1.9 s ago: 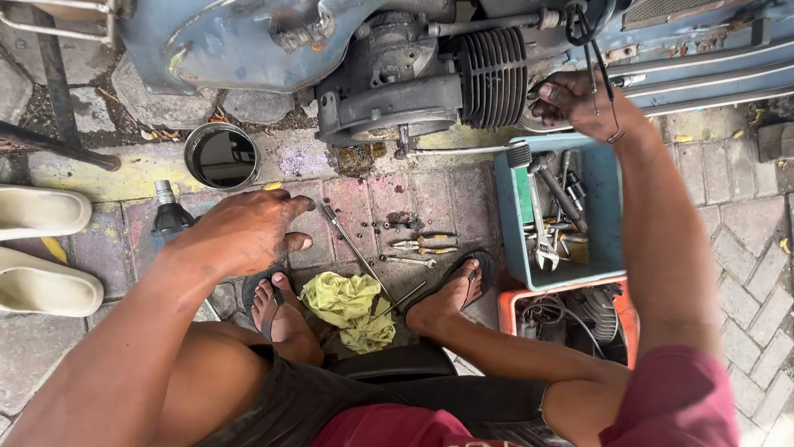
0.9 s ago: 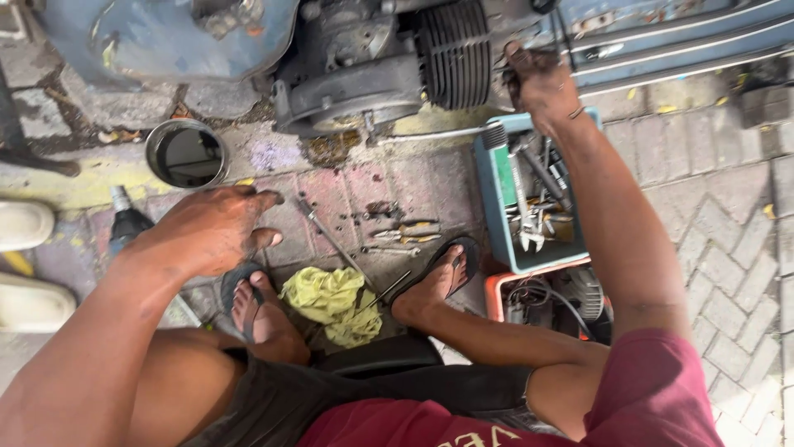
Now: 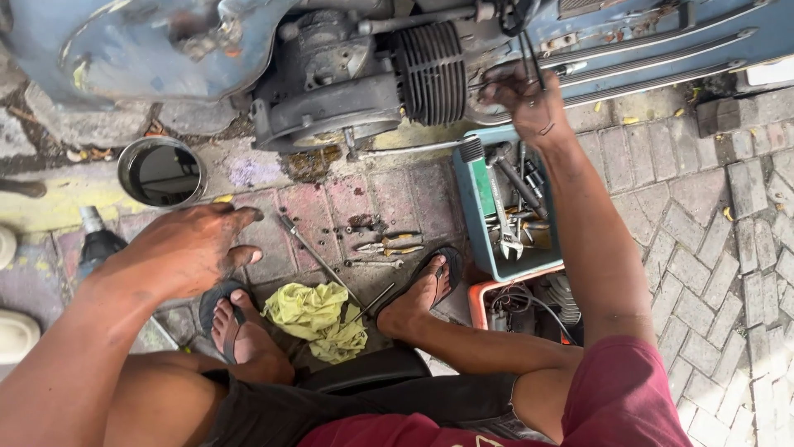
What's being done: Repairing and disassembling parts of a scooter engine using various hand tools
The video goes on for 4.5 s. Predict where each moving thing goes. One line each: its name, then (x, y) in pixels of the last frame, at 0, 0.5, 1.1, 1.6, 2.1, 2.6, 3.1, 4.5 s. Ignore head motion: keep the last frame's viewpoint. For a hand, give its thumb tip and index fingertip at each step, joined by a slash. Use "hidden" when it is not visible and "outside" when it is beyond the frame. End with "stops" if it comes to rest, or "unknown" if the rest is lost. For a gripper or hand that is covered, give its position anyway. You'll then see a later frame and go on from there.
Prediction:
left hand: (255, 252)/(252, 225) (259, 250)/(258, 217) (254, 248)/(253, 221) (256, 250)/(252, 227) (255, 249)/(251, 226) (259, 246)/(256, 218) (248, 244)/(248, 218) (272, 234)/(277, 209)
right hand: (491, 86)/(495, 90) (486, 85)/(489, 84) (489, 93)/(491, 84) (490, 93)/(481, 81) (488, 84)/(488, 97) (483, 86)/(485, 92) (421, 223)/(422, 223) (312, 242)/(318, 231)

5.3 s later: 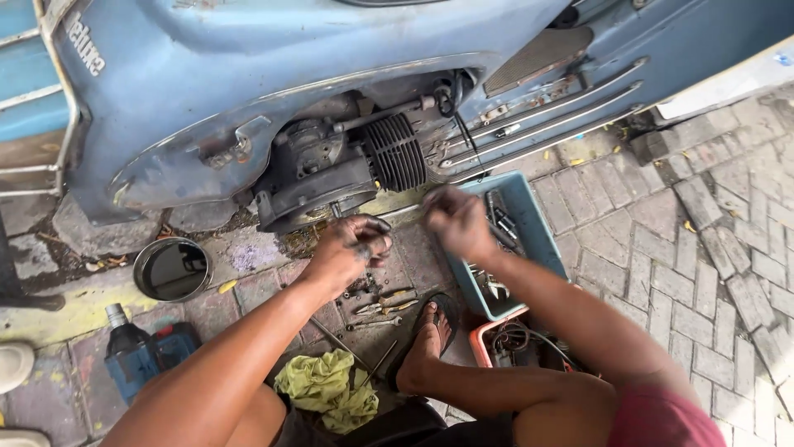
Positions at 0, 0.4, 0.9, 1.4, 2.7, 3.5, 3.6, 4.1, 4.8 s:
left hand: (386, 240)/(388, 237) (381, 267)/(385, 257) (375, 270)/(383, 257) (313, 264)/(323, 243) (333, 306)/(331, 303) (315, 324)/(306, 327) (319, 322)/(314, 324) (334, 332)/(328, 331) (330, 335)/(341, 328)
right hand: (426, 219)/(420, 210) (447, 164)/(444, 161) (438, 146)/(439, 163) (437, 140)/(442, 158) (436, 149)/(433, 163) (434, 150)/(436, 164) (436, 154)/(438, 168) (450, 177)/(464, 187) (437, 274)/(451, 275)

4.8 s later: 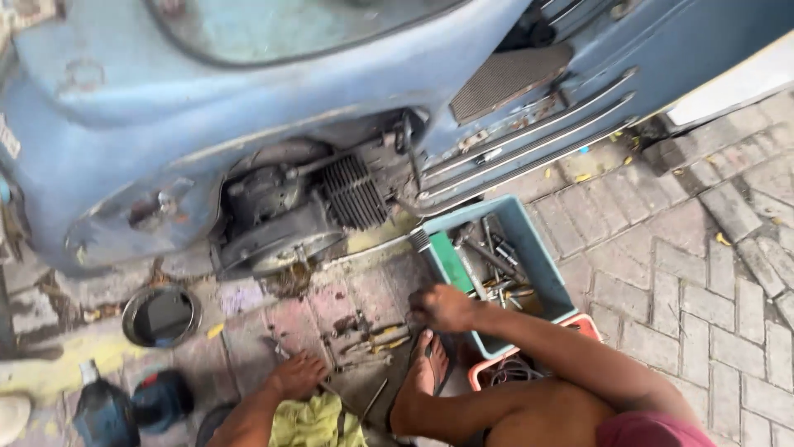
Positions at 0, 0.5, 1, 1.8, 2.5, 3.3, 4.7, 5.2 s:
metal T-handle socket wrench: (318, 382) (308, 386) (413, 324) (509, 198) (494, 168) (488, 162) stops
yellow rag: (315, 422) (317, 426) (394, 372) (345, 348) stops
left hand: (317, 378)/(329, 369) (300, 389)/(327, 375) (412, 333)/(422, 309) (489, 204)/(502, 198) (490, 178)/(496, 152) (489, 155)/(495, 149) (521, 141)/(509, 134) (507, 140)/(506, 125)
right hand: (411, 315)/(426, 315) (427, 346)/(416, 324) (486, 355)/(487, 329) (584, 202)/(578, 189) (578, 146)/(569, 134) (568, 142)/(558, 97) (637, 109)/(592, 170) (606, 109)/(582, 155)

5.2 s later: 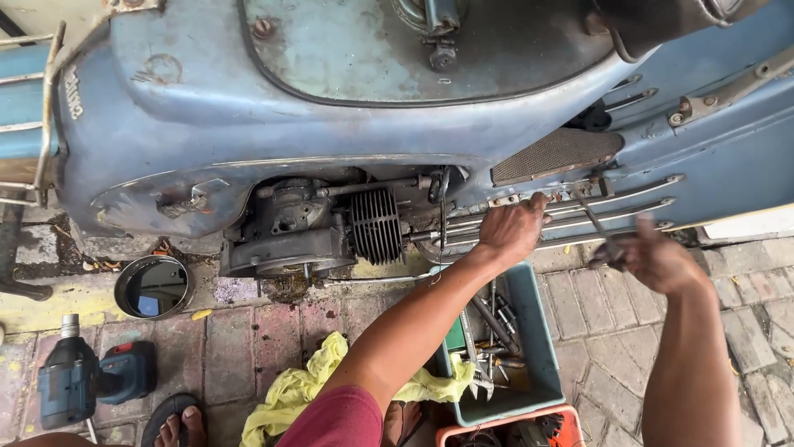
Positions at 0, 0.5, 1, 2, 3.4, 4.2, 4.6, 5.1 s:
metal T-handle socket wrench: (506, 225) (505, 225) (506, 225) (501, 224) (415, 354) (272, 408) stops
left hand: (534, 212)/(536, 197) (538, 215)/(540, 202) (537, 213)/(538, 205) (538, 212)/(548, 200) (459, 358)/(475, 345) (302, 331)/(334, 340) (326, 321)/(361, 323) (326, 391)/(319, 380)
right hand: (640, 209)/(605, 247) (640, 201)/(602, 254) (648, 199)/(596, 251) (625, 198)/(581, 251) (530, 351)/(496, 332) (335, 353)/(334, 340) (360, 329)/(366, 329) (443, 259)/(416, 228)

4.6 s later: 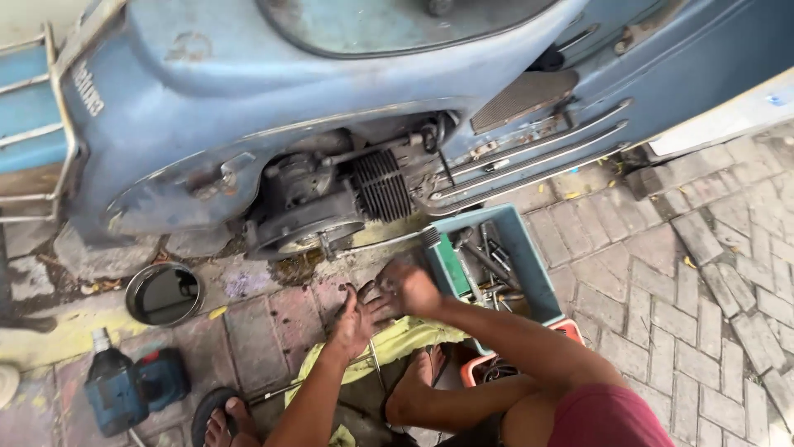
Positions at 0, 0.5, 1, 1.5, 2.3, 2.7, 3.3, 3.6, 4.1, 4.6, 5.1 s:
left hand: (348, 286)/(378, 285) (355, 356)/(345, 349) (343, 375)/(333, 360) stops
right hand: (381, 287)/(386, 286) (446, 206)/(416, 183) (423, 197)/(421, 191) (421, 199)/(414, 189) (419, 193)/(419, 192) (422, 192)/(419, 190) (426, 181)/(416, 178) (419, 192)/(413, 196) (419, 188)/(411, 190) (418, 180)/(426, 198) (419, 188)/(408, 186)

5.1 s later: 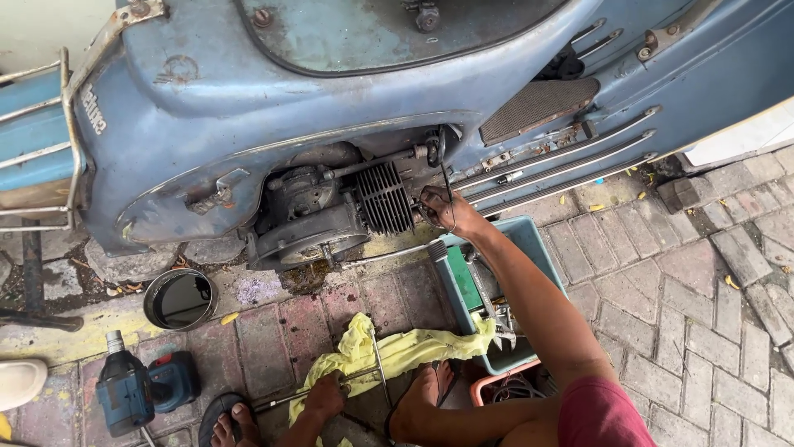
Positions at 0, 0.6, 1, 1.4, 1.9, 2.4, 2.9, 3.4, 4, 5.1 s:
metal T-handle socket wrench: (316, 389) (317, 388) (318, 389) (317, 389) (320, 385) (325, 383) (326, 372) (316, 373) (334, 361) (308, 356)
yellow rag: (388, 351) (388, 351) (388, 351) (388, 351) (388, 351) (372, 352) (369, 351) (378, 346) (427, 342) (481, 316)
left hand: (351, 386)/(344, 375) (350, 385)/(344, 380) (351, 385)/(344, 375) (351, 386)/(346, 378) (344, 376)/(342, 371) (366, 383)/(359, 349) (357, 404)/(353, 370) (374, 374)/(375, 372) (335, 371)/(339, 362) (304, 368)/(304, 360)
right hand: (427, 199)/(418, 197) (427, 199)/(420, 199) (426, 205)/(426, 210) (430, 204)/(429, 209) (428, 297)/(427, 303) (381, 348)/(393, 348) (371, 368)/(356, 344) (390, 386)/(369, 364) (457, 347)/(448, 318) (438, 355)/(429, 342)

